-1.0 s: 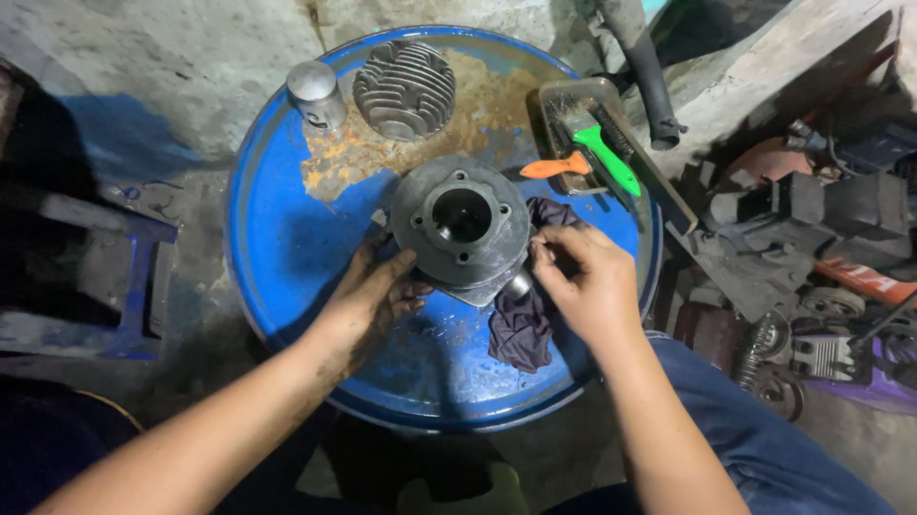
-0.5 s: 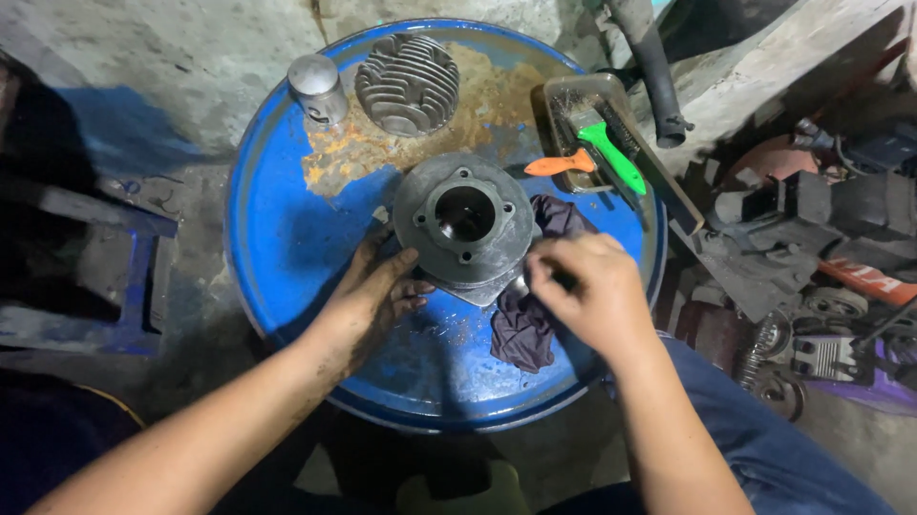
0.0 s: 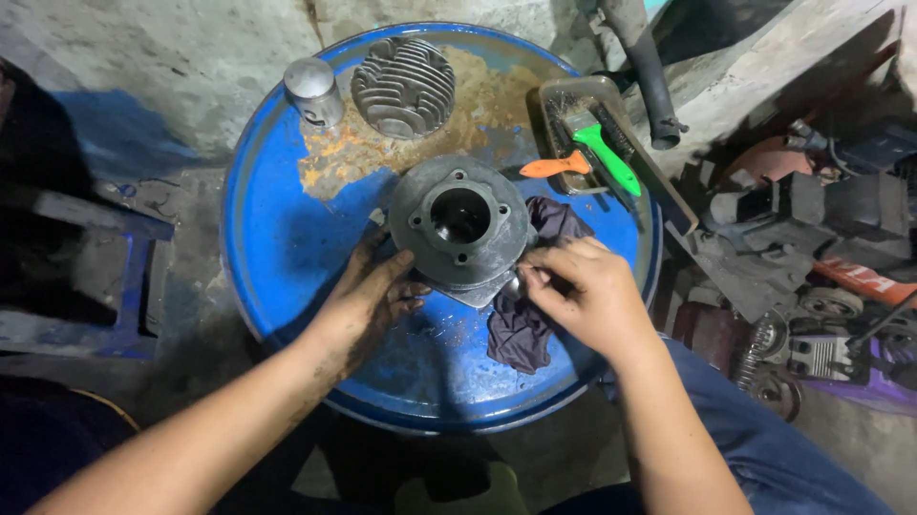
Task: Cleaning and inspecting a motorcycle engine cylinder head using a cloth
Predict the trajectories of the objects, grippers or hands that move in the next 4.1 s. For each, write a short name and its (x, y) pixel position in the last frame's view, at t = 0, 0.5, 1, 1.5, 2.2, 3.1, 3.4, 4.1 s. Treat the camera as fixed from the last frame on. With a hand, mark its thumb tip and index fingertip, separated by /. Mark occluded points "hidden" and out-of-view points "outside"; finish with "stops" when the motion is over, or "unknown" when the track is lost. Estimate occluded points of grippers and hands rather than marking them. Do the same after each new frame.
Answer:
right hand: (521, 272)/(521, 264) (528, 274)/(523, 264) (524, 265)/(529, 253) (534, 259)/(532, 254) (525, 270)/(527, 260) (529, 261)/(531, 258) (516, 284)/(520, 280) (518, 280)/(517, 274)

